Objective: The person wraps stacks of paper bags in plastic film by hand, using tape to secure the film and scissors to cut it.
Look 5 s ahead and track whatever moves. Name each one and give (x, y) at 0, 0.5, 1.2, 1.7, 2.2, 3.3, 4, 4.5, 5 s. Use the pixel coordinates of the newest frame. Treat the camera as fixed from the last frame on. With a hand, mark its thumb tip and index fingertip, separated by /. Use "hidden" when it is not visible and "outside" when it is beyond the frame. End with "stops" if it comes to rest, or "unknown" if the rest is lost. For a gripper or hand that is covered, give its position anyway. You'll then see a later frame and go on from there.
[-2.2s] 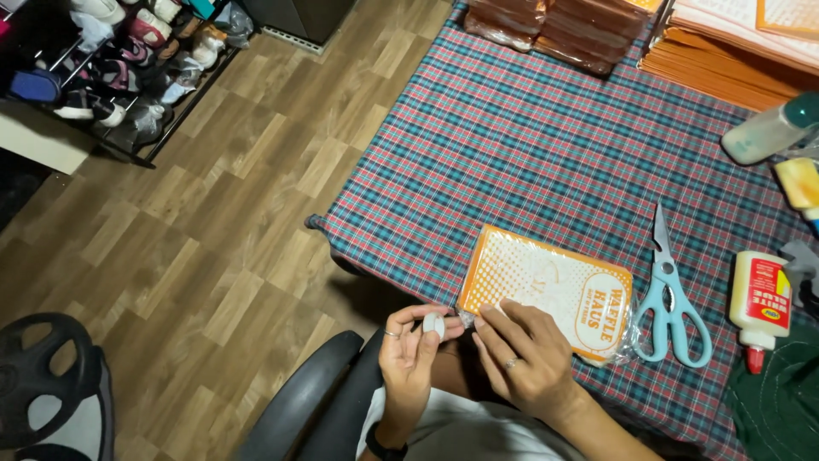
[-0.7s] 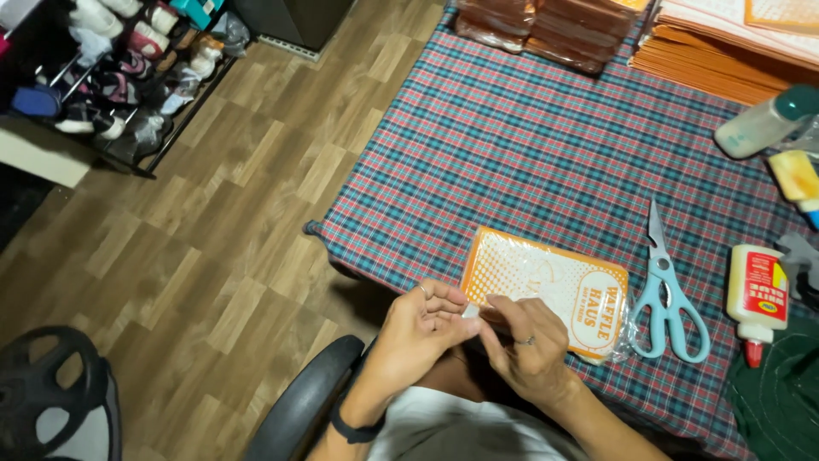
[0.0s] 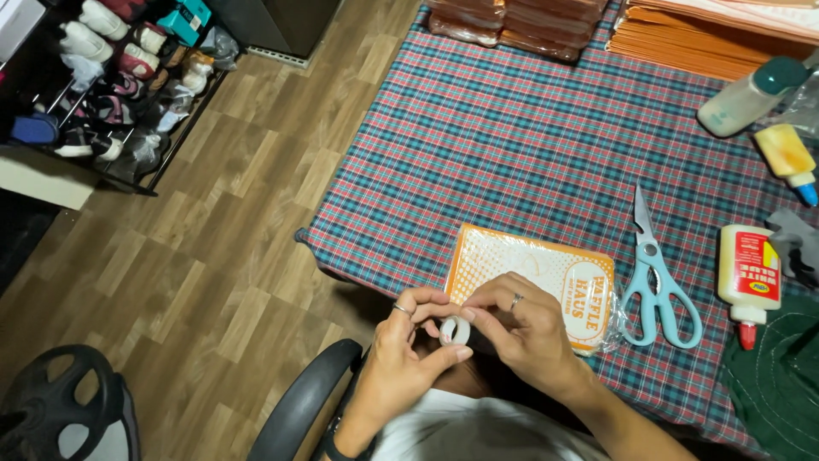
plastic-wrapped stack of orange and white paper bags: (532, 284) (528, 280) (525, 287) (530, 288) (559, 282) (587, 273) (566, 269) (555, 271) (548, 268)
small roll of clear tape: (454, 332) (437, 348) (437, 345) hidden hidden hidden hidden hidden hidden
left hand: (470, 354)/(447, 305) (458, 335)/(450, 349) (456, 330)/(450, 325) (455, 333)/(447, 307) (491, 295)/(472, 273) (509, 220)/(501, 219) (482, 224)/(478, 222) (477, 234)/(473, 235) (471, 258)/(464, 247)
right hand: (463, 310)/(465, 305) (457, 297)/(468, 304) (464, 324)/(474, 313) (474, 319)/(477, 310) (512, 313)/(509, 298) (530, 249)/(525, 252) (489, 234)/(501, 240) (487, 244)/(490, 251) (480, 235)/(485, 234)

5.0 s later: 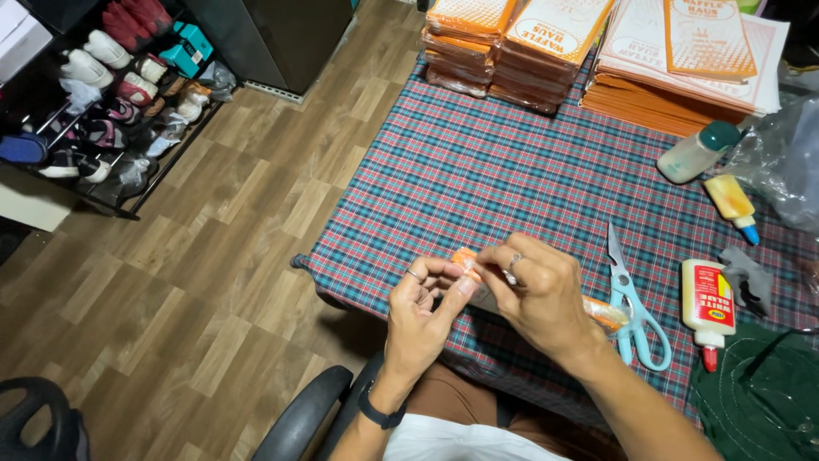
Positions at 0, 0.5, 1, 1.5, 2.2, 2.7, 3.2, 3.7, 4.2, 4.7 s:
plastic-wrapped stack of orange and white paper bags: (537, 295) (532, 291) (532, 291) (530, 294) (517, 309) (509, 315) (510, 311) (505, 313) (502, 312) (511, 313)
light blue kitchen scissors: (626, 293) (626, 293) (626, 293) (626, 293) (626, 293) (626, 293) (622, 304) (545, 322) (537, 312) (638, 266)
left hand: (469, 284)/(462, 275) (460, 282)/(460, 275) (462, 295)/(452, 290) (460, 285)/(450, 294) (466, 266)/(469, 267) (485, 242)/(476, 263) (487, 242)/(480, 260) (487, 242)/(482, 261) (487, 239)/(482, 259) (496, 207)/(488, 223)
right hand: (477, 264)/(481, 263) (475, 278)/(477, 263) (476, 271)/(478, 263) (458, 278)/(471, 253) (490, 247)/(492, 243) (607, 300)/(634, 300) (628, 353)/(653, 349) (576, 353)/(551, 378) (555, 338)/(537, 365) (624, 315)/(660, 300)

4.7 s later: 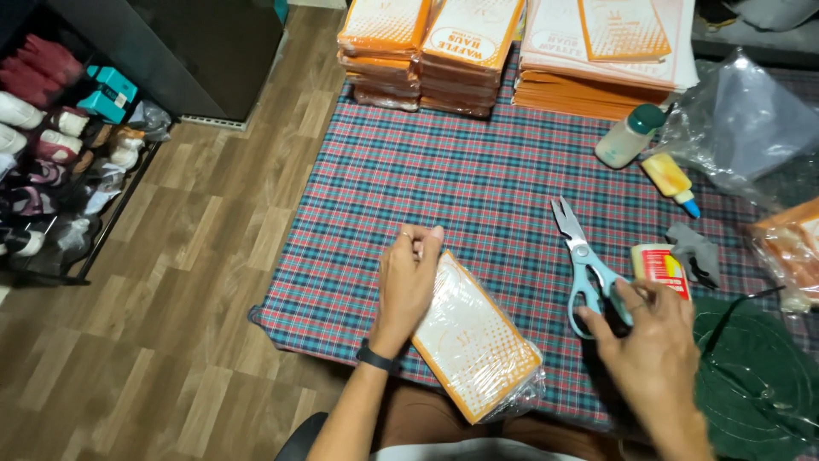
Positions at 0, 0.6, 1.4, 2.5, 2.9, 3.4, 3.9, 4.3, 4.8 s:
plastic-wrapped stack of orange and white paper bags: (468, 338) (477, 330) (474, 311) (461, 333) (466, 338) (472, 338) (467, 321) (471, 305) (468, 301)
small roll of clear tape: hidden hidden (409, 296) (443, 378) (448, 374) (450, 367) (449, 353) (448, 341) (447, 327)
left hand: (434, 232)/(431, 247) (381, 257)/(387, 252) (411, 295)/(411, 280) (471, 373)/(462, 372) (470, 364)/(455, 379) (471, 360)/(459, 372) (463, 336)/(458, 352) (467, 314)/(455, 331) (468, 309)/(469, 306)
right hand: (580, 315)/(612, 292) (511, 358)/(528, 336) (480, 341)/(466, 302) (477, 318)/(480, 326) (470, 305)/(477, 321) (469, 312)/(466, 323) (475, 348)/(462, 301) (477, 313)/(472, 285) (481, 295)/(476, 267)

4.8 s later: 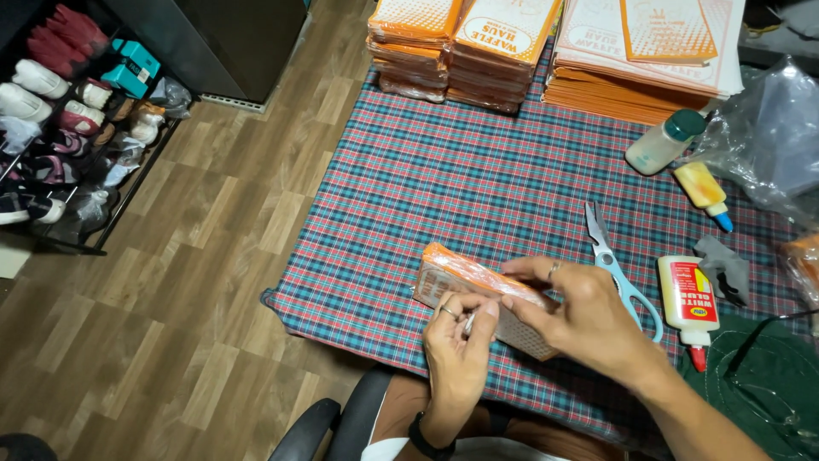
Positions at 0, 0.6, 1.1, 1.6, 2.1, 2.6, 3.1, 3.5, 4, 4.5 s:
plastic-wrapped stack of orange and white paper bags: (493, 300) (504, 298) (506, 309) (510, 309) (511, 311) (510, 309) (504, 320) (515, 322) (515, 316) (517, 306)
small roll of clear tape: (468, 324) (479, 297) (498, 280) (483, 269) (468, 257) (452, 246) (453, 242) (436, 302) (437, 290) (436, 297)
light blue kitchen scissors: (609, 269) (609, 269) (613, 270) (619, 330) (578, 347) (629, 296) (624, 272) stops
left hand: (492, 308)/(492, 305) (503, 284)/(500, 294) (520, 271)/(501, 300) (518, 273)/(497, 296) (521, 273)/(499, 297) (471, 235)/(465, 246) (472, 237)/(464, 247) (449, 293)/(439, 283) (463, 290)/(438, 275) (469, 298)/(442, 281)
right hand: (507, 295)/(503, 265) (506, 269)/(506, 262) (599, 311)/(639, 318) (637, 368)/(614, 370) (595, 373)/(585, 398) (633, 340)/(645, 324) (533, 344)/(549, 309) (533, 334)/(533, 295) (506, 325)/(490, 309) (489, 311)/(484, 308)

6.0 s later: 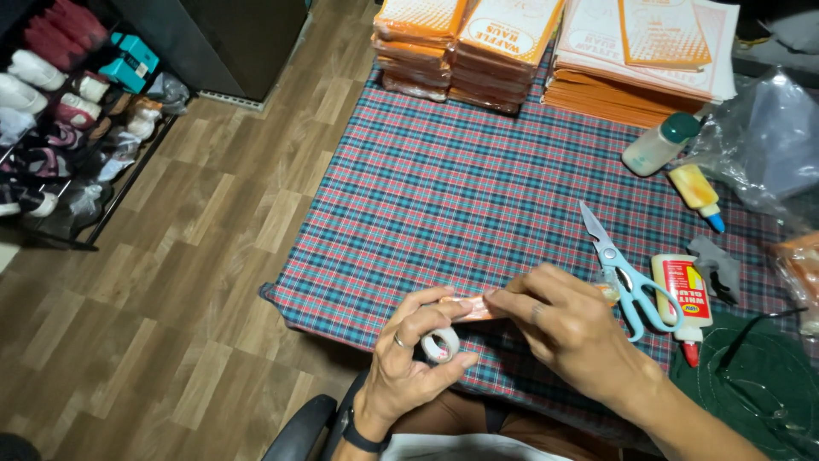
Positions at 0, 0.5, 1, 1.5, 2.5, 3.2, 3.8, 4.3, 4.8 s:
small roll of clear tape: (440, 343) (449, 354) (445, 356) (445, 345) (459, 351) (461, 345) (467, 353) (467, 358) (489, 362)
left hand: (478, 357)/(453, 319) (490, 364)/(462, 325) (488, 365)/(457, 334) (485, 360)/(454, 321) (499, 357)/(469, 326) (497, 350)/(475, 308) (504, 362)/(474, 332) (508, 367)/(479, 333) (522, 373)/(494, 346)
right hand: (504, 314)/(486, 292) (490, 310)/(487, 301) (494, 311)/(490, 307) (498, 314)/(481, 297) (486, 301)/(492, 293) (487, 297)/(489, 291) (491, 297)/(494, 292) (488, 302)/(493, 304) (492, 316)/(482, 311)

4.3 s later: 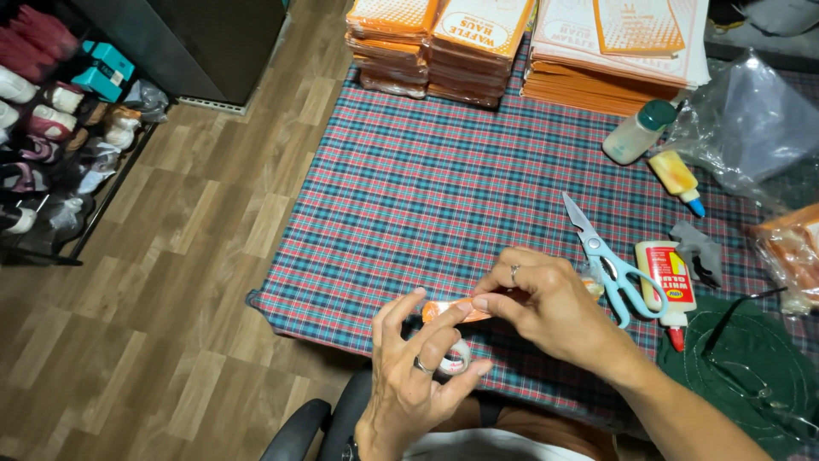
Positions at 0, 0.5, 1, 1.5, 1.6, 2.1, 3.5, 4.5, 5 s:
plastic-wrapped stack of orange and white paper bags: (509, 302) (505, 312) (506, 312) (506, 314) (506, 317) (504, 308) (506, 296) (502, 320) (501, 323)
small roll of clear tape: (453, 357) (476, 360) (479, 356) (473, 354) (469, 357) (461, 347) hidden hidden hidden
light blue kitchen scissors: (603, 257) (603, 257) (603, 257) (603, 257) (603, 257) (603, 257) (603, 257) (610, 257) (591, 286)
left hand: (494, 365)/(464, 332) (508, 370)/(480, 343) (513, 367)/(478, 333) (500, 353)/(477, 338) (495, 349)/(478, 340) (481, 335)/(479, 346) (475, 274)/(452, 289) (498, 258)/(481, 291) (487, 262)/(473, 288)
right hand: (473, 300)/(478, 302) (476, 314)/(467, 310) (481, 328)/(469, 325) (484, 312)/(492, 318) (485, 304)/(495, 314) (476, 283)/(491, 297) (484, 263)/(484, 256) (617, 309)/(648, 289) (607, 347)/(595, 324)

